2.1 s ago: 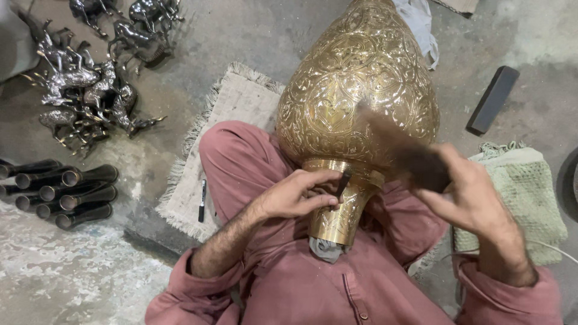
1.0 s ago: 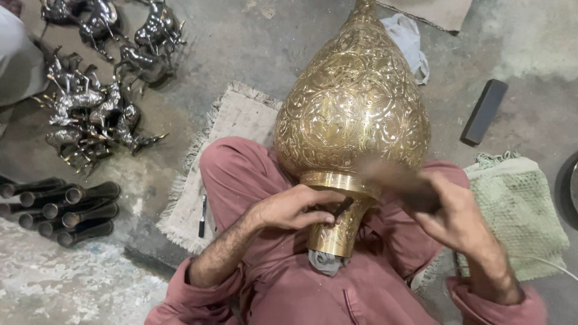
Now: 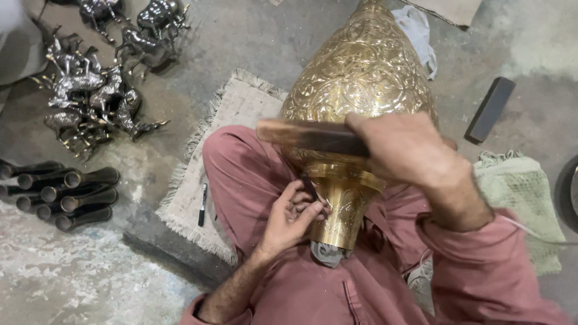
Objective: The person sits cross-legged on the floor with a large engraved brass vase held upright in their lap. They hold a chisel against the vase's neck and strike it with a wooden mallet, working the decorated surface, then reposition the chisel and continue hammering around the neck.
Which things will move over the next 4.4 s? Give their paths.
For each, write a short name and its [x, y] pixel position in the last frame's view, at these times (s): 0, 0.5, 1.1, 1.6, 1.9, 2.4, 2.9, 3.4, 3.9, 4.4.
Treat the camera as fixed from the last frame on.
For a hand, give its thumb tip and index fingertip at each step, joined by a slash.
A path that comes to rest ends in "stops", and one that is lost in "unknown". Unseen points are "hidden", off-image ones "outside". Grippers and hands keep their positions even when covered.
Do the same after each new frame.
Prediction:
small dark metal chisel: [312, 191] [319, 195] [319, 195] [322, 196] [317, 190] [325, 189] [318, 196] [317, 196] [329, 193] [348, 200]
flat wooden mallet stick: [348, 140] [357, 158] [358, 158] [351, 148] [382, 148] [378, 156] [347, 146] [358, 154] [383, 164] [425, 182]
left hand: [317, 206]/[313, 187] [322, 208]/[319, 187] [322, 209]/[318, 188] [324, 211]/[319, 187] [323, 203]/[321, 185] [328, 204]/[327, 186] [326, 207]/[317, 189] [326, 208]/[318, 194] [333, 208]/[331, 187] [342, 214]/[352, 191]
right hand: [366, 143]/[355, 134] [367, 162]/[361, 146] [375, 164]/[366, 154] [379, 158]/[363, 144] [413, 152]/[405, 141] [397, 158]/[390, 152] [367, 147]/[354, 133] [377, 153]/[356, 137] [407, 162]/[384, 144] [418, 207]/[427, 170]

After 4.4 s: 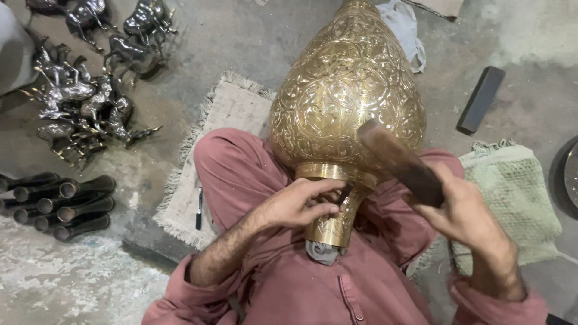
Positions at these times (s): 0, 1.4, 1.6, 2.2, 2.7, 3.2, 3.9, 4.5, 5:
small dark metal chisel: [342, 197] [338, 203] [326, 188] [281, 170] [267, 176] [205, 169] [242, 169] [227, 99] [247, 84]
flat wooden mallet stick: [417, 175] [415, 186] [421, 184] [442, 173] [440, 188] [428, 178] [426, 178] [381, 217] [377, 232]
left hand: [336, 211]/[346, 188] [329, 216]/[345, 188] [320, 198]/[329, 182] [288, 184]/[284, 166] [276, 189]/[271, 170] [222, 176]/[206, 164] [256, 182]/[247, 170] [233, 94]/[237, 89] [258, 70]/[261, 71]
right hand: [411, 201]/[419, 163] [409, 205]/[406, 172] [420, 199]/[417, 169] [406, 191]/[422, 182] [410, 190]/[417, 188] [397, 184]/[409, 177] [397, 181]/[410, 174] [371, 231]/[394, 205] [457, 78]/[420, 68]

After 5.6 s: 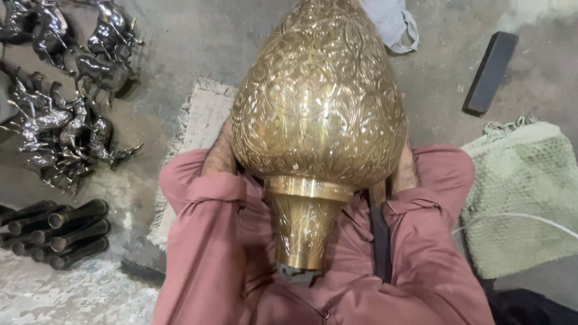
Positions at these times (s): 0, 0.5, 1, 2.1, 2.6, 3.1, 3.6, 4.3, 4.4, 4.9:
small dark metal chisel: hidden hidden [247, 72] [265, 173] [342, 173] [345, 183] [345, 184] [348, 184] stops
flat wooden mallet stick: [380, 239] [380, 239] [380, 239] [371, 226] [419, 222] [411, 204] [444, 212] [407, 200] [436, 203] [414, 209]
left hand: [282, 50]/[281, 50] [286, 48]/[281, 49] [256, 56]/[252, 59] [275, 181]/[277, 171] [340, 188]/[347, 165] [332, 196]/[352, 172] [328, 201]/[350, 177] [332, 198]/[354, 176] [331, 199]/[353, 176] [333, 196]/[360, 177]
right hand: [413, 71]/[374, 66] [415, 69]/[374, 63] [392, 73]/[363, 67] [358, 237]/[382, 200] [401, 239]/[413, 207] [401, 220]/[416, 180] [411, 224]/[446, 188] [398, 219]/[415, 182] [406, 220]/[432, 185] [404, 228]/[431, 196]

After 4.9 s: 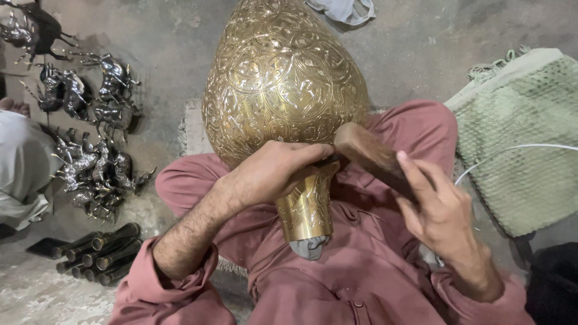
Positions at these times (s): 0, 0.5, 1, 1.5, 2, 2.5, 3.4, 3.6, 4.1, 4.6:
small dark metal chisel: [324, 162] [340, 169] [339, 163] [339, 173] [312, 157] hidden hidden hidden hidden [309, 160]
flat wooden mallet stick: [393, 170] [416, 199] [375, 192] [399, 193] [395, 151] [366, 163] [348, 171] [353, 164] [378, 149] [393, 149]
left hand: [310, 174]/[331, 150] [312, 176]/[345, 162] [312, 171]/[345, 159] [311, 174]/[343, 161] [304, 176]/[315, 147] [290, 183]/[288, 169] [306, 186]/[294, 176] [299, 188]/[293, 172] [298, 179]/[301, 159] [306, 175]/[313, 148]
right hand: [399, 195]/[413, 154] [382, 210]/[411, 181] [368, 207]/[389, 172] [389, 207]/[416, 175] [385, 174]/[392, 130] [375, 174]/[317, 142] [345, 201]/[286, 175] [344, 194]/[272, 167] [395, 160]/[364, 124] [403, 166]/[387, 127]

